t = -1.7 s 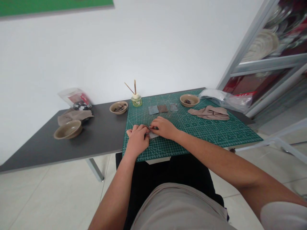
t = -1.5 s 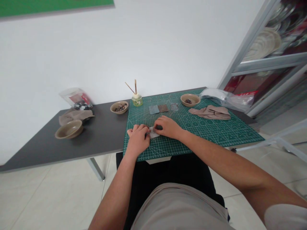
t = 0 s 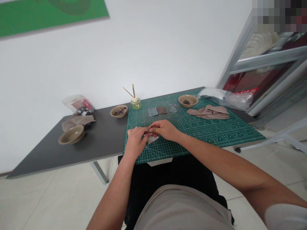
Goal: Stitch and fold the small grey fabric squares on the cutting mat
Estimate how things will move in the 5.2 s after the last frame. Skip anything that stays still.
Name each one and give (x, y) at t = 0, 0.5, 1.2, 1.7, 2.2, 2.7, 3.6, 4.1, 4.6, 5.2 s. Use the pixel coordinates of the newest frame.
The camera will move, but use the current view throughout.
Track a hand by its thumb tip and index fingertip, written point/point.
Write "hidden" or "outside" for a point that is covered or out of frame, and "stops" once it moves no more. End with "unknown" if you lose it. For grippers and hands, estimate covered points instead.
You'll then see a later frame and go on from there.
small grey fabric square: (153, 138) (151, 137) (151, 134) (144, 130) (146, 129) (147, 129) stops
left hand: (149, 133)/(151, 131) (145, 131)/(144, 130) (142, 128)/(140, 127) (143, 130)/(141, 131) (143, 130)/(141, 128) (144, 132)/(143, 128) (143, 130)/(141, 126) (145, 131)/(144, 126) (145, 132)/(145, 128) (146, 133)/(145, 130)
right hand: (148, 130)/(148, 131) (149, 131)/(147, 129) (150, 133)/(148, 124) (147, 130)/(138, 127) (147, 130)/(141, 128) (145, 131)/(144, 130) (148, 127)/(146, 128) (148, 130)/(146, 128) (148, 131)/(146, 130) (150, 127)/(147, 127)

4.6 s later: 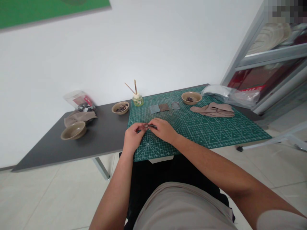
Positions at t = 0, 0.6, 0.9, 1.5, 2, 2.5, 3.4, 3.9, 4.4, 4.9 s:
small grey fabric square: (150, 127) (150, 125) (147, 128) (145, 128) (142, 126) (144, 125) (142, 126) (142, 125) stops
left hand: (147, 129)/(147, 125) (148, 130)/(147, 127) (146, 129)/(143, 128) (144, 129)/(144, 127) (143, 128)/(141, 128) (143, 126)/(141, 126) (142, 128)/(140, 131) (143, 127)/(139, 128) (144, 126)/(141, 124) (144, 126)/(141, 128)
right hand: (149, 128)/(147, 127) (152, 124)/(149, 124) (149, 129)/(144, 126) (149, 132)/(142, 127) (149, 131)/(140, 126) (150, 130)/(141, 122) (149, 131)/(139, 125) (149, 131)/(140, 123) (150, 127)/(144, 119) (149, 130)/(141, 122)

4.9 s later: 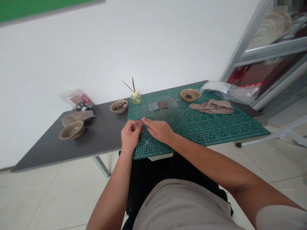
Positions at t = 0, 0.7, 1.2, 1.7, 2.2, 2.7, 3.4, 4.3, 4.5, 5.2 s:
small grey fabric square: (142, 123) (148, 123) (148, 124) (146, 125) (146, 126) (146, 127) (147, 127) (152, 127) (151, 127) (153, 125)
left hand: (143, 124)/(140, 126) (144, 123)/(142, 121) (143, 124)/(145, 121) (143, 125)/(144, 122) (143, 125)/(145, 123) (143, 125)/(144, 124) (143, 125)/(144, 124) (146, 127)/(144, 124) (146, 127)/(143, 124) (144, 125)/(142, 120)
right hand: (148, 128)/(140, 121) (151, 124)/(144, 122) (145, 125)/(145, 126) (145, 126)/(145, 127) (144, 127)/(146, 129) (144, 128)/(148, 130) (145, 128)/(148, 130) (146, 125)/(147, 125) (146, 125)/(147, 125) (151, 120)/(152, 113)

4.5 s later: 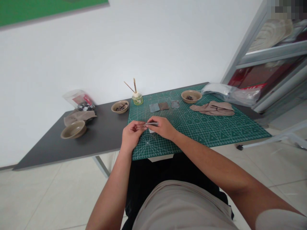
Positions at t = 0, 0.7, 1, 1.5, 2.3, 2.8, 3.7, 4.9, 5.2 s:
small grey fabric square: (152, 128) (154, 126) (154, 124) (153, 126) (143, 126) (145, 125) (149, 122) (149, 126) (146, 127)
right hand: (147, 125)/(147, 126) (152, 121)/(153, 114) (151, 126)/(152, 119) (149, 127)/(154, 123) (149, 132)/(137, 127) (150, 130)/(140, 124) (151, 122)/(147, 117) (150, 123)/(147, 113) (147, 127)/(144, 123)

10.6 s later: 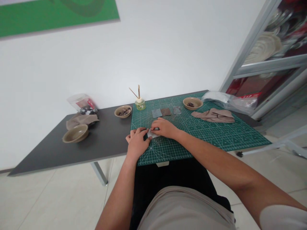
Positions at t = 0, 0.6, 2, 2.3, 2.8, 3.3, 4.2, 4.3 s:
small grey fabric square: (153, 134) (151, 134) (156, 123) (157, 126) (147, 134) (149, 130) (154, 126) (154, 127)
left hand: (150, 136)/(150, 131) (151, 136)/(149, 132) (143, 132)/(142, 130) (144, 133)/(143, 130) (144, 134)/(143, 134) (143, 132)/(142, 132) (145, 134)/(144, 135) (144, 134)/(144, 135)
right hand: (152, 133)/(153, 133) (153, 134)/(155, 134) (155, 125)/(155, 124) (156, 125)/(155, 124) (151, 136)/(143, 132) (152, 132)/(147, 129) (157, 127)/(155, 125) (157, 128)/(154, 124)

